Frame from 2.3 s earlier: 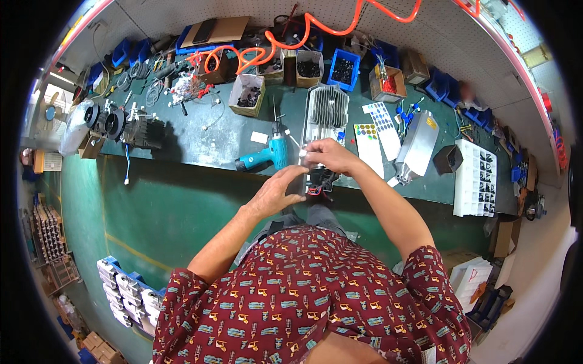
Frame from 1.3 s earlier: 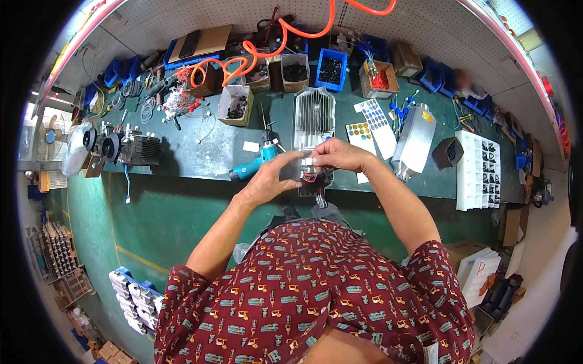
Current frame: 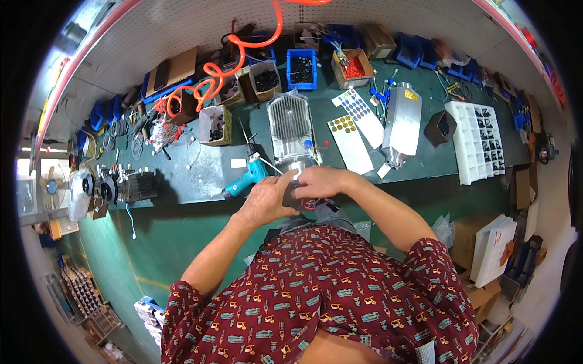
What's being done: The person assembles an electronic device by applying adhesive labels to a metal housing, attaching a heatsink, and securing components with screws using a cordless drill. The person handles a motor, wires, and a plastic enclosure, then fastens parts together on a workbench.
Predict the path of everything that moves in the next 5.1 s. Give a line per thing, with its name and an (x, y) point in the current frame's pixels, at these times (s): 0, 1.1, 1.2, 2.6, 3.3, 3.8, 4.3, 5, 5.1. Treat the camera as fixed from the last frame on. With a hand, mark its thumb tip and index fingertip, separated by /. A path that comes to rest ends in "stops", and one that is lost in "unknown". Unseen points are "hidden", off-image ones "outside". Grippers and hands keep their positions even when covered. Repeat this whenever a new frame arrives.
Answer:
black control module with wires: (299, 192) (349, 158) (349, 157) (326, 172) (334, 160) (330, 165) (329, 165) (303, 195) (302, 194)
left hand: (294, 213)/(295, 173) (333, 147)/(334, 141) (334, 148)/(336, 142) (319, 174)/(315, 174) (289, 161)/(290, 159) (312, 174)/(310, 168) (312, 174)/(309, 168) (299, 200)/(294, 198) (298, 197)/(292, 190)
right hand: (297, 196)/(306, 193) (357, 144)/(344, 147) (357, 142)/(343, 147) (326, 162)/(331, 171) (327, 145)/(326, 159) (323, 147)/(321, 160) (322, 148)/(320, 162) (304, 182)/(313, 188) (303, 181)/(311, 188)

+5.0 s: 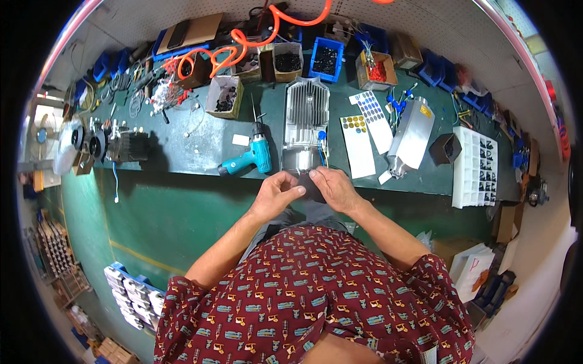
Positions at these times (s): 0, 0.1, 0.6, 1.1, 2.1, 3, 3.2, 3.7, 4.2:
black control module with wires: (308, 187) (308, 185) (309, 167) (309, 163) stops
left hand: (303, 190)/(297, 187) (303, 187)/(297, 179) (298, 160)/(295, 162) (296, 153)/(292, 160) (299, 156)/(292, 162) (302, 157)/(291, 161) stops
right hand: (313, 173)/(319, 181) (312, 173)/(317, 181) (329, 157)/(331, 159) (320, 171)/(338, 167) (318, 168)/(335, 170) (333, 173)/(333, 164) (334, 174)/(332, 168) (333, 169)/(332, 172) (331, 167)/(332, 170)

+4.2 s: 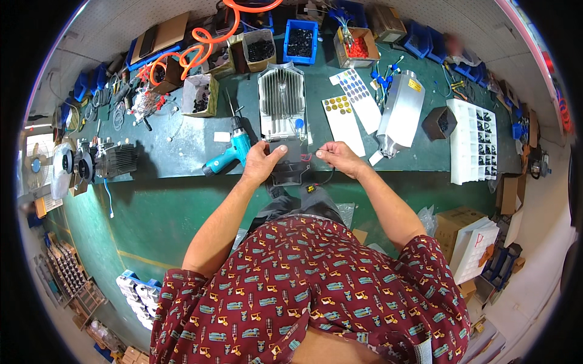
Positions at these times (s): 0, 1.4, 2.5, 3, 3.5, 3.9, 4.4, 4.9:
teal cordless drill: (235, 149) (235, 149) (235, 149) (235, 149) (235, 149) (236, 148) (185, 170) (211, 220)
left hand: (285, 148)/(276, 151) (286, 153)/(279, 153) (258, 155)/(250, 157) (237, 171)/(229, 150) (242, 165)/(240, 146) (241, 163)/(241, 146) (209, 188)/(208, 178) (228, 221)/(227, 208)
right hand: (316, 154)/(318, 157) (310, 155)/(318, 155) (316, 139)/(319, 139) (264, 72)/(263, 69) (211, 108)/(212, 109) (210, 103)/(211, 103) (280, 121)/(283, 114) (305, 154)/(301, 150)

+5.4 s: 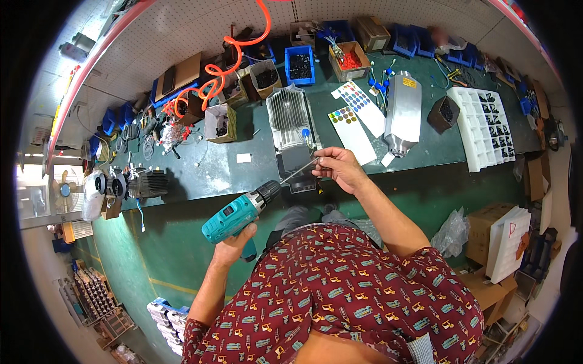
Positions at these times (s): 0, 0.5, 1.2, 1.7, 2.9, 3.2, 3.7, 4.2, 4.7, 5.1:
teal cordless drill: (235, 216) (224, 204) (230, 153) (281, 121) (251, 170) (255, 157) (238, 152) stops
small red cap: hidden hidden hidden hidden hidden hidden hidden (330, 74) (330, 83) (330, 90)
left hand: (254, 226)/(252, 215) (245, 221)/(244, 210) (239, 181)/(240, 165) (259, 155)/(259, 137) (247, 193)/(246, 175) (251, 183)/(251, 165) (258, 203)/(249, 189) (265, 131)/(264, 126) (273, 142)/(274, 139) (272, 154)/(273, 152)
right hand: (321, 159)/(316, 156) (318, 162)/(313, 158) (303, 156)/(296, 149) (292, 184)/(291, 171) (321, 138)/(322, 133) (359, 79)/(358, 77) (354, 72)/(354, 71) (340, 77)/(340, 77) (339, 121)/(339, 121) (342, 110)/(346, 106)

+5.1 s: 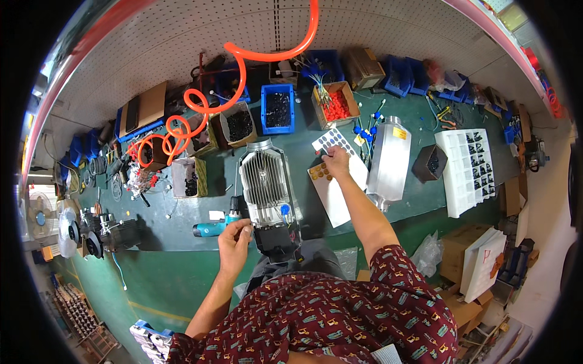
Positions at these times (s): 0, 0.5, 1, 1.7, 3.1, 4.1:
small red cap: (310, 145) (308, 155) (272, 198) hidden hidden (240, 173)
small red cap: hidden hidden hidden hidden (276, 178) (287, 197)
left hand: (248, 228)/(248, 223) (262, 207)/(263, 202) (272, 199)/(276, 199) (253, 186)/(253, 195) (246, 175)/(244, 170) (288, 202)/(284, 200)
right hand: (320, 157)/(325, 152) (308, 159)/(310, 155) (280, 203)/(276, 193) (258, 193)/(259, 185) (293, 149)/(270, 162) (294, 194)/(292, 192)

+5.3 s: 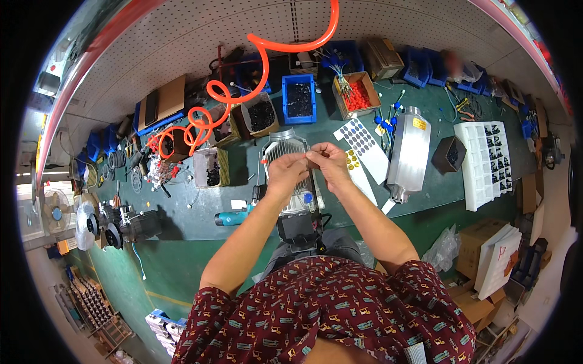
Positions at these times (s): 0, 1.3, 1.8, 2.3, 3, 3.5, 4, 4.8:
silver housing cover with yellow label: (409, 153) (404, 156) (400, 156) (401, 170) (282, 193) stops
left hand: (303, 160)/(305, 159) (373, 214)/(370, 212) (396, 200)/(393, 203) (375, 227)/(375, 228) (276, 259)/(278, 259) (284, 256)/(285, 258) (305, 246)/(291, 242) (308, 244)/(296, 243)
right hand: (309, 152)/(312, 150) (411, 113)/(409, 108) (409, 109)/(406, 104) (428, 119)/(422, 114) (275, 120)/(265, 114) (273, 127)/(265, 123) (271, 127)/(267, 123) (324, 195)/(324, 195)

